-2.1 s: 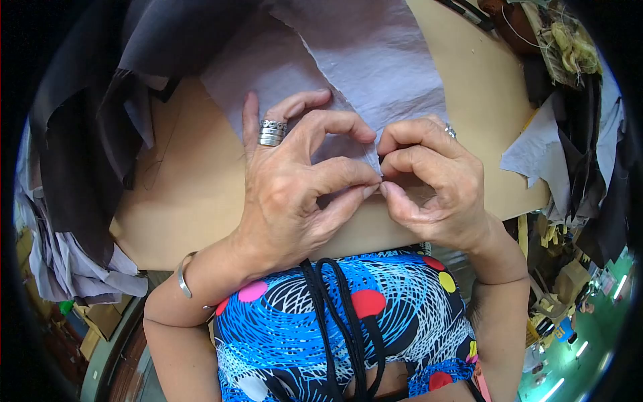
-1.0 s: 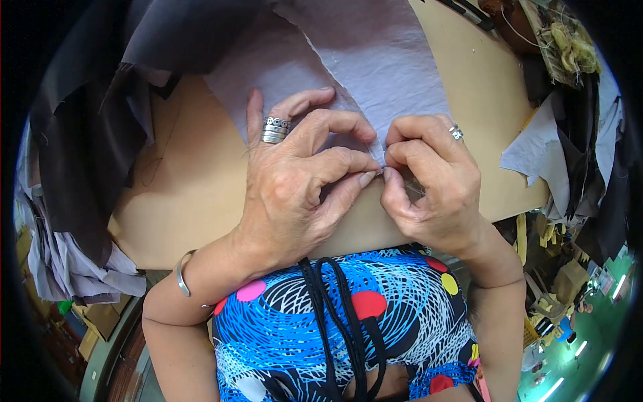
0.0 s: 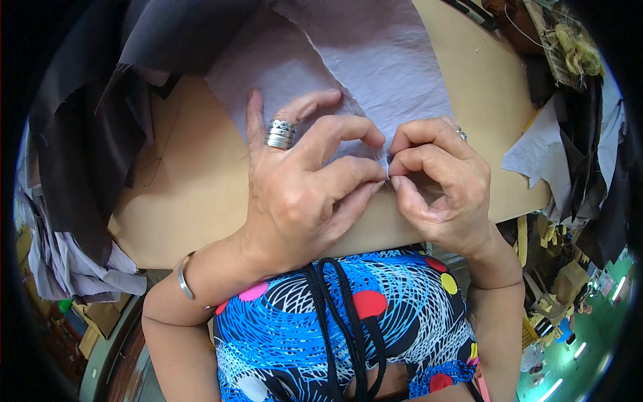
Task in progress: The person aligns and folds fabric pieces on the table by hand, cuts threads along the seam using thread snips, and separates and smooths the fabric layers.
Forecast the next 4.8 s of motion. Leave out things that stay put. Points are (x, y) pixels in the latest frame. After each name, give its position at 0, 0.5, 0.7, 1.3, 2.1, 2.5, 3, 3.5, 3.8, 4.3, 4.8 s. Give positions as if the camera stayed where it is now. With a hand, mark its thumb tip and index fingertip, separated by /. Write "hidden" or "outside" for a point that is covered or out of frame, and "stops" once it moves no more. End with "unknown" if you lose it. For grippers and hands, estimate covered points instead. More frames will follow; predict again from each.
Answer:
right hand: (399, 176)/(405, 172) (399, 174)/(405, 170) (399, 174)/(401, 167) (394, 174)/(395, 166) (391, 174)/(393, 169) (393, 180)/(392, 172) (389, 183)/(395, 178) (389, 180)/(391, 174) (389, 184)/(397, 179) (391, 179)/(393, 174) (393, 180)/(396, 173)

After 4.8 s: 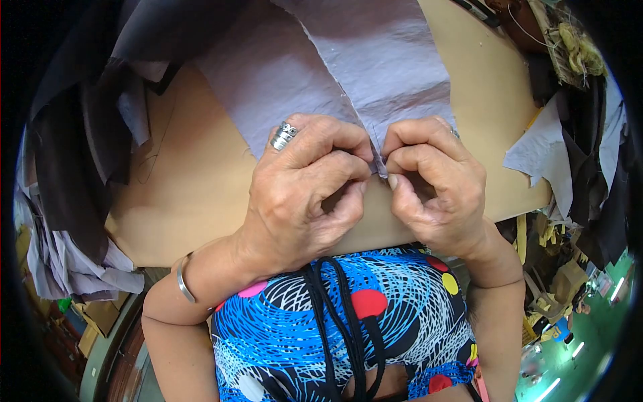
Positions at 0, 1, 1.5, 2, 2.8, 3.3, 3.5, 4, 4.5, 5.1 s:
lavender seamed fabric piece: (334, 80) (337, 79) (336, 80) (336, 80) (335, 78) (333, 77) (334, 75) (341, 67) (335, 69) (324, 43)
left hand: (353, 179)/(362, 173) (349, 179)/(360, 172) (357, 178)/(363, 167) (351, 174)/(358, 165) (357, 177)/(360, 170) (350, 175)/(365, 163) (349, 193)/(381, 168) (356, 179)/(382, 165) (342, 189)/(361, 181) (346, 138)/(350, 122)
right hand: (395, 177)/(398, 170) (394, 176)/(397, 169) (392, 174)/(392, 170) (389, 181)/(397, 172) (384, 168)/(393, 162) (396, 161)/(400, 154) (398, 161)/(403, 153) (397, 161)/(402, 154) (398, 162)/(402, 155) (388, 128)/(394, 123)

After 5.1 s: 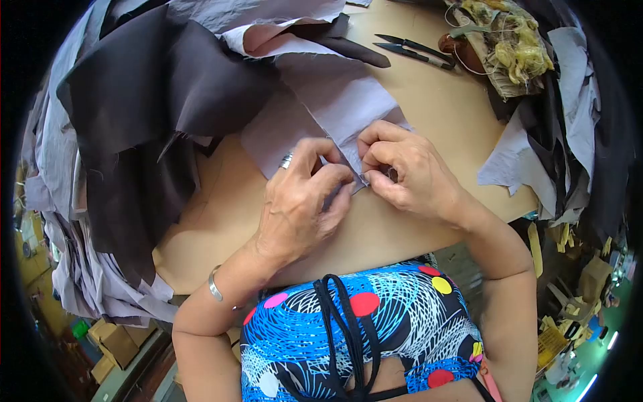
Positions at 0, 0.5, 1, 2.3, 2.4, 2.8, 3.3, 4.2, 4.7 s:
left hand: (344, 185)/(345, 174) (345, 184)/(346, 177) (347, 182)/(347, 175) (344, 177)/(343, 170) (345, 177)/(342, 170) (345, 179)/(342, 172) (349, 188)/(351, 181) (340, 206)/(362, 182) (338, 200)/(364, 181)
right hand: (372, 174)/(375, 170) (369, 175)/(373, 167) (364, 168)/(369, 162) (365, 169)/(366, 159) (362, 168)/(364, 158) (364, 163)/(368, 157) (360, 145)/(372, 145) (396, 144)/(394, 101) (401, 137)/(396, 96)

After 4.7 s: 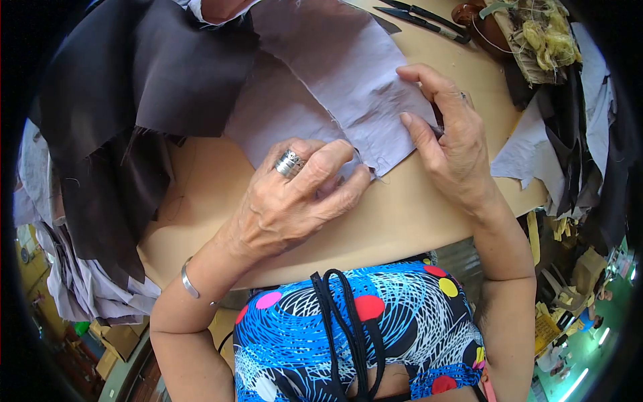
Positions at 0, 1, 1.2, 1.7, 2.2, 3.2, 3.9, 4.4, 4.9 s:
black thread snips: (427, 20) (427, 20) (427, 20) (427, 20) (427, 20) (421, 44) (432, 146) (397, 158) (365, 118)
left hand: (331, 192)/(363, 171) (335, 194)/(363, 167) (339, 195)/(367, 163) (331, 199)/(377, 170) (338, 199)/(366, 164) (322, 189)/(346, 167) (340, 212)/(363, 181) (365, 227)/(393, 195) (374, 232)/(397, 201)
right hand: (407, 117)/(404, 69) (408, 119)/(388, 71) (410, 117)/(390, 71) (408, 118)/(384, 77) (410, 117)/(388, 72) (433, 65)/(423, 45) (436, 168)/(426, 139) (416, 177)/(399, 140) (390, 135)/(369, 101)

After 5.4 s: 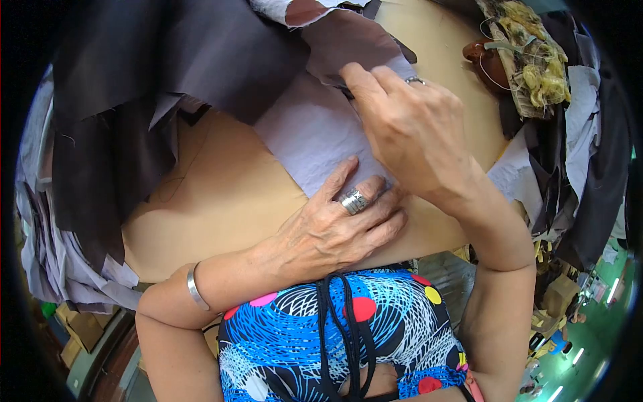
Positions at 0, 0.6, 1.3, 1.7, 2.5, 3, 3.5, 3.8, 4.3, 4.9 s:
lavender seamed fabric piece: (337, 116) (338, 120) (340, 127) (342, 139) (337, 143) (335, 141) (333, 143) stops
black thread snips: (345, 88) (322, 39) (321, 40) (314, 49) hidden hidden hidden hidden (313, 64) (327, 62)
left hand: (374, 238)/(394, 212) (369, 236)/(398, 212) (356, 212)/(383, 189) (306, 116)/(249, 14) (313, 123)/(247, 18) (315, 124)/(250, 25) (315, 123)/(250, 23) (315, 124)/(251, 25) (316, 130)/(256, 24) (319, 128)/(253, 26)
right hand: (368, 102)/(365, 86) (340, 65)/(312, 7) (338, 52)/(336, 39) (332, 58)/(325, 41) (324, 59)/(317, 37) (333, 59)/(321, 35) (330, 60)/(323, 37) (332, 62)/(325, 42) (329, 69)/(329, 55) (326, 64)/(325, 42)

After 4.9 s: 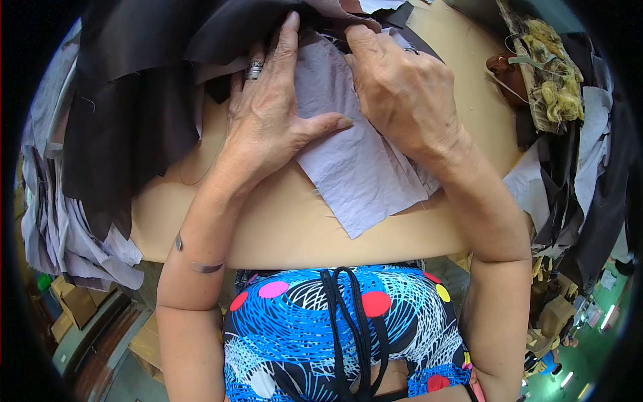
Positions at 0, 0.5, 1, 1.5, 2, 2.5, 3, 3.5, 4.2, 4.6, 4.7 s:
lavender seamed fabric piece: (357, 139) (366, 135) (362, 128) (374, 110) (376, 105) (371, 107) (373, 109) stops
black thread snips: (360, 57) (373, 57) (419, 67) (455, 78) (484, 90) stops
left hand: (344, 121)/(290, 15) (352, 114)/(292, 12) (289, 98)/(298, 38) (350, 175)/(372, 152) (361, 195)/(390, 182) (363, 214)/(388, 210) (356, 193)/(375, 179) (362, 182)/(382, 168) (364, 190)/(380, 176) (366, 187)/(387, 176) (365, 193)/(391, 183)
right hand: (357, 60)/(357, 38) (378, 65)/(374, 36) (466, 70)/(462, 36) (435, 94)/(443, 42) (438, 104)/(430, 65) (437, 107)/(424, 74) (435, 96)/(423, 61) (442, 93)/(426, 61) (441, 117)/(436, 66) (442, 113)/(428, 70) (441, 114)/(425, 73)

